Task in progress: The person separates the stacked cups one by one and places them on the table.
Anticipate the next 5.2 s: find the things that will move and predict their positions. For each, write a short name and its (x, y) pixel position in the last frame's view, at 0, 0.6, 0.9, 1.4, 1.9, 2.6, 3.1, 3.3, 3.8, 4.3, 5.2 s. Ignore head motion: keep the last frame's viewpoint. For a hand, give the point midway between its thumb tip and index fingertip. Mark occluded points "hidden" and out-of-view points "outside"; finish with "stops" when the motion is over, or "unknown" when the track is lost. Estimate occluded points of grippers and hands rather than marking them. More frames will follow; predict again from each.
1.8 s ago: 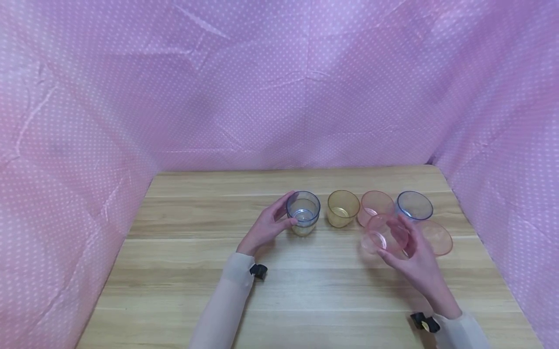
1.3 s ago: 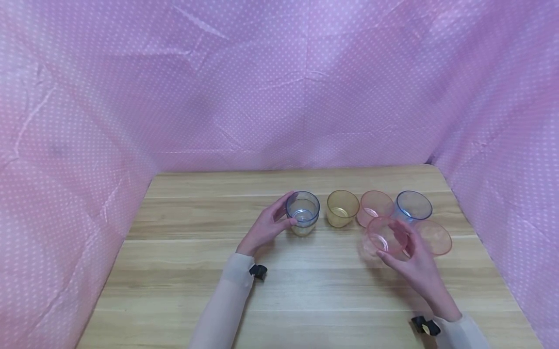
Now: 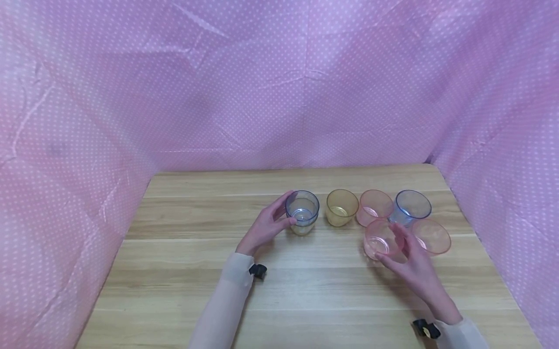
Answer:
right hand: (386, 242) (388, 239) (392, 232) (386, 221) (353, 216) (311, 209) (302, 208) (301, 207) (301, 207) stops

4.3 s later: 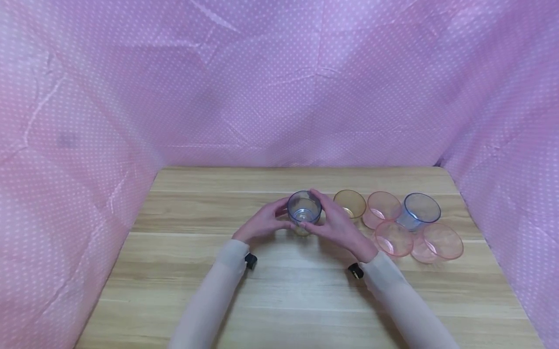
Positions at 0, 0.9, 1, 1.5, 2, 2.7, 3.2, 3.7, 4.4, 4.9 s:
translucent blue cup: (304, 209) (304, 209) (304, 209) (305, 209) (307, 208) (312, 205) (317, 205) (324, 207) (335, 214) (343, 222)
right hand: (305, 209) (304, 209) (304, 209) (305, 209) (307, 208) (313, 205) (318, 205) (326, 208) (336, 216) (345, 223)

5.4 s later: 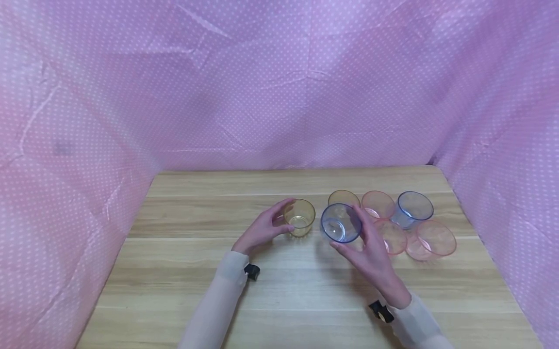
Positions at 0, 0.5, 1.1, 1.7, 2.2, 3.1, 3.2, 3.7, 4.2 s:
translucent blue cup: (340, 225) (341, 232) (340, 238) (345, 239) stops
left hand: (292, 215) (292, 214) (291, 215) (292, 215) (292, 215) (291, 215) (291, 215) (296, 214) (303, 209)
right hand: (342, 227) (342, 234) (341, 239) (346, 240) (349, 240) (351, 231) (352, 229) (349, 217) (348, 207)

